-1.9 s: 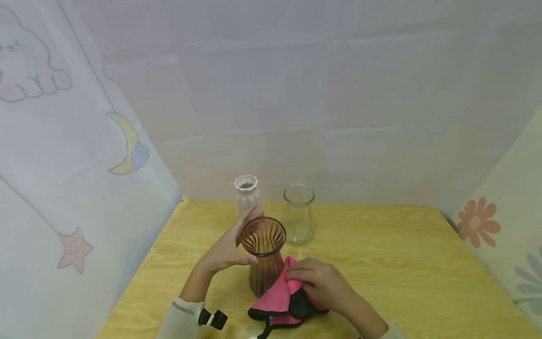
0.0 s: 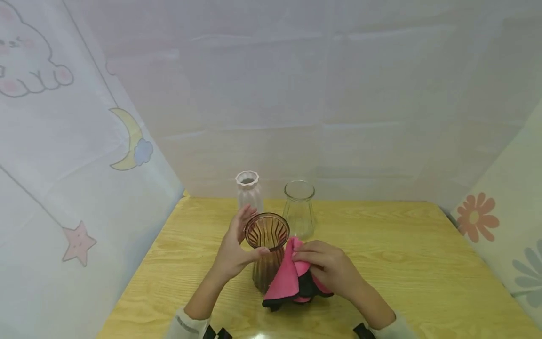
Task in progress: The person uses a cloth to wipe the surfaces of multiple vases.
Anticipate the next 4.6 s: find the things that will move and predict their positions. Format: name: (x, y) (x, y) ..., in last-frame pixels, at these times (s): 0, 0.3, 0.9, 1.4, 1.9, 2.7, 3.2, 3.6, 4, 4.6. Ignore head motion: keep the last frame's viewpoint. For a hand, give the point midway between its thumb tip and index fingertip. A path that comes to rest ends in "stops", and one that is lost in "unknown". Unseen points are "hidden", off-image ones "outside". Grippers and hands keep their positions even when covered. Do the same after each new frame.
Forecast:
pink and black cloth: (293, 278) (287, 272) (286, 278) (298, 279) (289, 274) (298, 282) (289, 276) (291, 283) (299, 287) (295, 286)
left hand: (266, 225) (273, 228) (275, 232) (270, 226) (276, 231) (273, 230) (278, 232) stops
right hand: (303, 261) (298, 255) (296, 264) (306, 261) (295, 253) (309, 259) (300, 254) (297, 267) (307, 262) (295, 263)

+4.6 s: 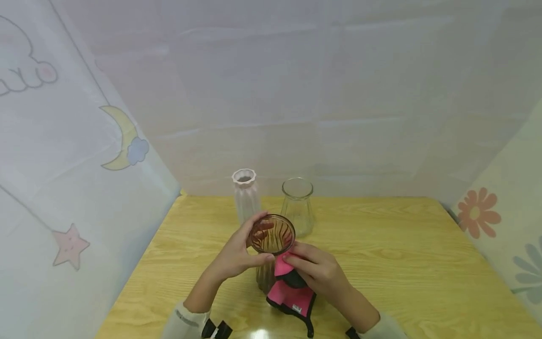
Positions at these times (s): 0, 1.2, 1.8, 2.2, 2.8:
dark red ribbed glass vase: (272, 252) (272, 256) (275, 254) (282, 253) (290, 247)
pink and black cloth: (292, 287) (300, 289) (303, 289) (313, 291) (332, 286)
left hand: (277, 234) (276, 233) (280, 233) (288, 232) (297, 226)
right hand: (292, 264) (297, 260) (303, 268) (321, 261) (351, 254)

